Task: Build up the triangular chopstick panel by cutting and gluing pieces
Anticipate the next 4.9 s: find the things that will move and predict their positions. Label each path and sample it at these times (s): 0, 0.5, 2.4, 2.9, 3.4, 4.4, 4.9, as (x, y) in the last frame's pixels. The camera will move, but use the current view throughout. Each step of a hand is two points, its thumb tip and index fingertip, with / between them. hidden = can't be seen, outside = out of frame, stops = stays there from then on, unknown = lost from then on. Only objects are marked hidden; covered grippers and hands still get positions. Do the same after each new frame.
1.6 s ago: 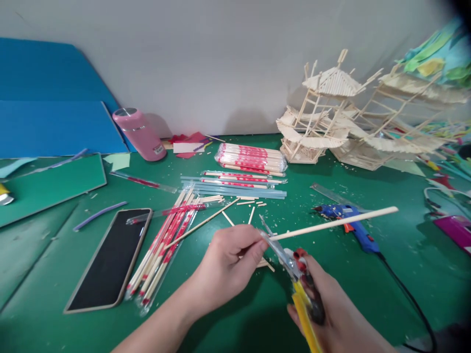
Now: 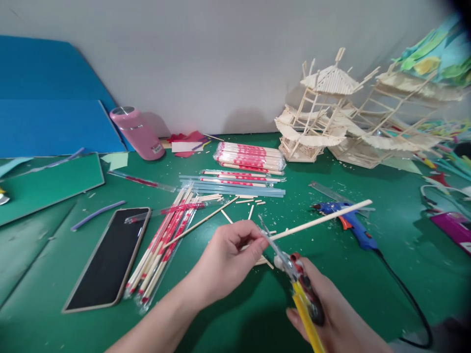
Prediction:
red and yellow scissors: (299, 283) (298, 282) hidden hidden (294, 282) (296, 285) (297, 294)
long bare chopstick: (316, 223) (316, 219) (315, 222) (313, 218) (312, 220) (331, 234) (348, 249)
left hand: (271, 240)/(267, 255) (266, 240)/(266, 255) (267, 238)/(264, 256) (261, 239)/(261, 260) (263, 240)/(264, 259) (270, 248)/(275, 263) (272, 257)/(282, 270)

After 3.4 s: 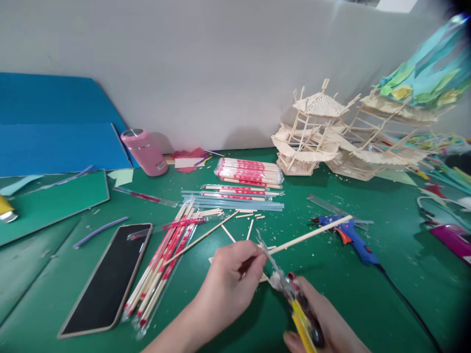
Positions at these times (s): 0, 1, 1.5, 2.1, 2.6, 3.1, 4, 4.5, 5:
red and yellow scissors: (296, 300) (298, 304) (300, 314) (302, 315) (305, 316) (306, 318) (305, 315) hidden hidden
long bare chopstick: (309, 235) (327, 249) (343, 265) (346, 268) (344, 265) (342, 266) (337, 262) (316, 238) (309, 229)
left hand: (263, 256)/(264, 275) (270, 265)/(275, 280) (271, 274)/(281, 287) (272, 277)/(282, 293) (276, 275)/(284, 292) (277, 275)/(283, 293) (276, 273)/(280, 292) (266, 259)/(268, 276) (267, 252)/(261, 266)
right hand: (291, 307)/(285, 299) (311, 311)/(298, 279) (306, 304)/(294, 299) (307, 293)/(295, 248) (305, 304)/(293, 252) (317, 290)/(310, 288) (319, 321)/(306, 295) unknown

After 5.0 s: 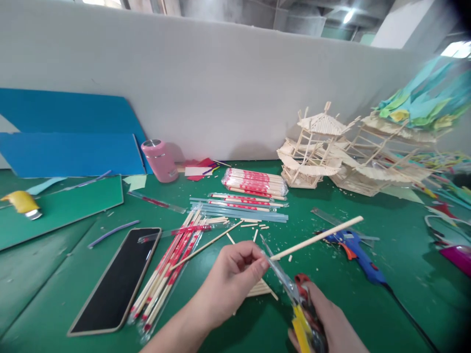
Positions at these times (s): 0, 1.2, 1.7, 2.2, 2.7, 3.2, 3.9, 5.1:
red and yellow scissors: hidden (302, 306) (303, 307) (305, 309) (331, 281) (337, 283) stops
long bare chopstick: (313, 239) (309, 238) (311, 241) (316, 246) (268, 200) (281, 308) (292, 344) (276, 235)
left hand: (273, 259)/(267, 274) (276, 260)/(271, 275) (280, 263)/(274, 278) (277, 266)/(274, 280) (246, 230)/(248, 242) (274, 310)/(273, 332) (249, 349)/outside (233, 343)/(239, 346)

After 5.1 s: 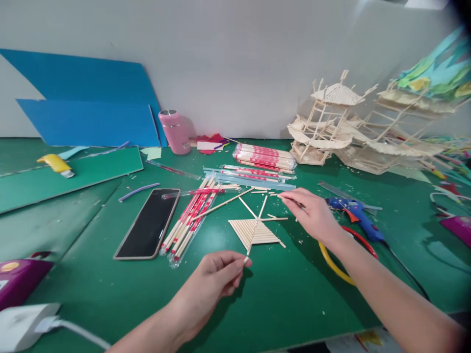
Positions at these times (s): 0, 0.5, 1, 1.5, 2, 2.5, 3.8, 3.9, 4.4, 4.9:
long bare chopstick: (283, 197) (258, 196) (267, 192) stops
short cut chopstick piece: (246, 260) (233, 225) (255, 240) (262, 246) (261, 243) (261, 243) (266, 240) stops
left hand: (248, 260)/(251, 268) (235, 222)/(239, 232) (255, 241)/(259, 250) (248, 243)/(255, 234) (253, 243)/(258, 240) (252, 242)/(258, 238) (252, 241)/(258, 244) (253, 241)/(259, 244) (253, 243)/(258, 244) (253, 238)/(257, 241)
right hand: (283, 201)/(275, 199) (255, 192)/(248, 190) (259, 243)/(258, 246) (279, 245)/(272, 246) (277, 241)/(271, 246) (277, 245)/(270, 247) (283, 241)/(279, 239) stops

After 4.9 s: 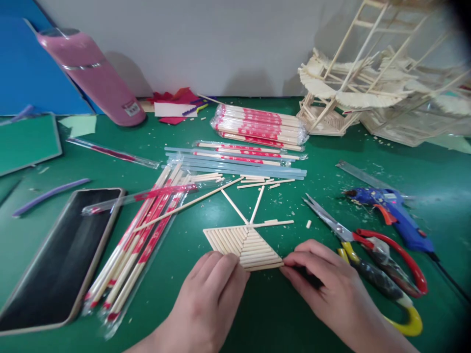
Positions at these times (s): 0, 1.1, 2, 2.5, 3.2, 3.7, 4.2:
left hand: (244, 277)/(250, 277) (237, 270)/(243, 264) (238, 268)/(244, 270) (238, 274)/(244, 267) (250, 284)/(257, 276) (252, 283)/(253, 280) (264, 307)/(264, 324)
right hand: (291, 267)/(284, 266) (290, 265)/(286, 266) (291, 267)/(285, 267) (290, 267)/(286, 270) (291, 266)/(286, 268) (309, 262)/(298, 261) (282, 312)/(280, 315)

